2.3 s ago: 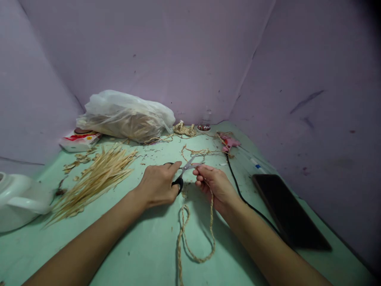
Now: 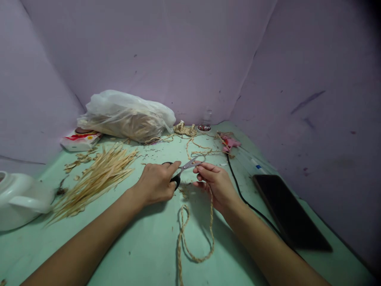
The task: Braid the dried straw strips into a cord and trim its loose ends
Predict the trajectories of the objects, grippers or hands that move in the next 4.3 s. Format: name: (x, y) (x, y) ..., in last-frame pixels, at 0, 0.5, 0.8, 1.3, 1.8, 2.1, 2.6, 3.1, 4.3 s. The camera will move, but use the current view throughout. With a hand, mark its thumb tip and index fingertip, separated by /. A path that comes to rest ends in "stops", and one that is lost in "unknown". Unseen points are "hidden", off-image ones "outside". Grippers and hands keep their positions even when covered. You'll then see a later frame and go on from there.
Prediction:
black-handled scissors: (181, 169) (180, 166) (181, 166) (182, 169) (180, 166) (169, 156) (181, 163) (184, 169) (185, 171)
braided straw cord: (198, 169) (199, 168) (199, 167) (197, 167) (196, 167) (188, 173) (186, 176) (200, 169) (199, 165)
left hand: (171, 181)/(181, 164) (170, 178)/(181, 172) (171, 179)/(182, 164) (173, 182)/(183, 164) (176, 178)/(184, 168) (179, 164)/(174, 154) (189, 178)/(183, 162) (175, 180)/(183, 164) (174, 181)/(185, 178)
right hand: (196, 167)/(195, 165) (197, 168)/(196, 163) (199, 168)/(196, 166) (194, 167)/(201, 172) (195, 166)/(192, 163) (187, 172)/(184, 171) (185, 173)/(185, 174) (195, 165)/(197, 167) (195, 165)/(194, 165)

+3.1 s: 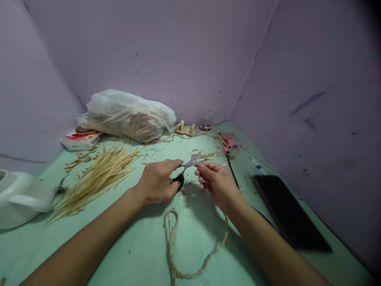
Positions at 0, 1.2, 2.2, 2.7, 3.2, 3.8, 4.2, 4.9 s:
black-handled scissors: (184, 169) (185, 170) (180, 168) (180, 169) (178, 166) (159, 155) (180, 166) (181, 167)
left hand: (175, 179)/(183, 164) (174, 181)/(185, 178) (169, 179)/(178, 164) (168, 178)/(179, 163) (168, 175)/(180, 166) (163, 161)/(166, 158) (172, 177)/(180, 157) (172, 179)/(182, 160)

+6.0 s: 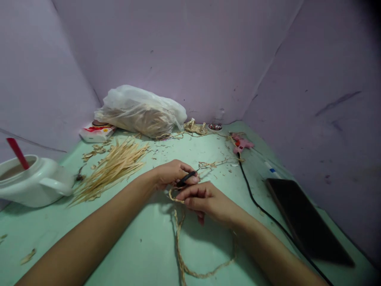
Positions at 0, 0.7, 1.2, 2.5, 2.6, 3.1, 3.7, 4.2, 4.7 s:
black-handled scissors: (188, 176) (165, 143) (169, 136) (174, 146) (174, 146) (190, 163) (189, 163) (186, 157) (191, 164)
braided straw cord: (177, 200) (188, 181) (182, 190) (191, 176) (198, 172) (209, 162) stops
left hand: (200, 182)/(199, 179) (164, 148)/(168, 141) (173, 148)/(172, 140) (182, 153)/(177, 148) (181, 155)/(178, 150) (180, 172)/(188, 158) (176, 170)/(189, 158) (179, 166)/(189, 158) (180, 175)/(192, 160)
right hand: (186, 202)/(176, 199) (187, 186)/(190, 188) (186, 194)/(184, 193) (189, 180)/(187, 176) (195, 174)/(193, 171) (207, 164)/(207, 161) (208, 165)/(206, 161) stops

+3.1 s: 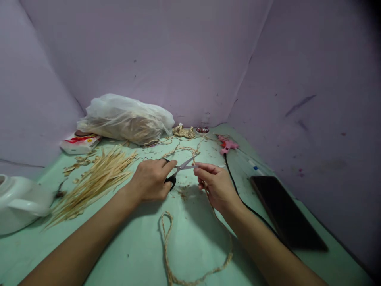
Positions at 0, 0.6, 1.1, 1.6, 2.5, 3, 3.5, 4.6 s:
right hand: (192, 169)/(193, 166) (194, 169)/(193, 165) (196, 165)/(193, 164) (195, 167)/(193, 164) (197, 166)/(193, 163) (195, 164)/(191, 166) (193, 167)/(188, 166) (191, 170)/(185, 164)

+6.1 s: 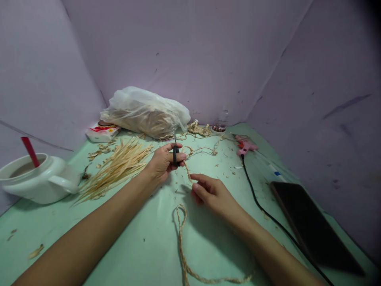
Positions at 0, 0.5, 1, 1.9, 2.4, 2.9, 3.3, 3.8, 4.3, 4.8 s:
black-handled scissors: (175, 151) (180, 153) (180, 150) (195, 164) (188, 155) (193, 161) (193, 162) (195, 166) (196, 169) (191, 161)
braided straw cord: (190, 177) (195, 179) (204, 168) (215, 163) (225, 162) (207, 173) (211, 168) stops
left hand: (187, 157)/(181, 147) (191, 161)/(184, 150) (189, 160)/(185, 153) (182, 173)/(195, 161) (181, 165)/(189, 162) (186, 172)/(195, 165) (185, 174)/(196, 160) (185, 177)/(196, 161) (186, 180)/(198, 173) (184, 172)/(194, 165)
right hand: (191, 185)/(185, 178) (193, 184)/(194, 184) (201, 173)/(200, 168) (211, 166)/(210, 161) (217, 160)/(216, 156) (206, 175)/(198, 174) (208, 170)/(205, 167) (209, 168)/(211, 167) (207, 169)/(209, 168) (213, 173)/(211, 166)

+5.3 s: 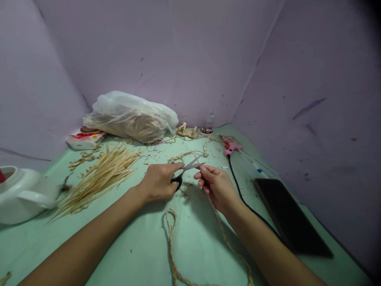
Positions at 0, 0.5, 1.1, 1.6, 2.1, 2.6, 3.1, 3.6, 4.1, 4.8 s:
black-handled scissors: (183, 170) (183, 171) (179, 161) (169, 161) (170, 161) (167, 157) (171, 160) (180, 163) (186, 171) (177, 162)
braided straw cord: (199, 168) (197, 171) (197, 171) (182, 186) (180, 191) (176, 191) (186, 179) (196, 169) (204, 165) (204, 164)
left hand: (174, 180)/(185, 167) (172, 182)/(183, 166) (178, 175)/(184, 169) (178, 164)/(176, 159) (182, 166)/(176, 162) (177, 166)/(172, 155) (180, 170)/(175, 159) (176, 176)/(181, 161) (176, 182)/(186, 165) (174, 174)/(181, 170)
right hand: (198, 167)/(197, 169) (196, 171)/(194, 168) (195, 171)/(192, 166) (182, 188)/(178, 185) (179, 196)/(177, 193) (177, 198)/(176, 194) (182, 181)/(179, 180) (194, 170)/(194, 170) (203, 166)/(201, 168) (203, 164)/(202, 165)

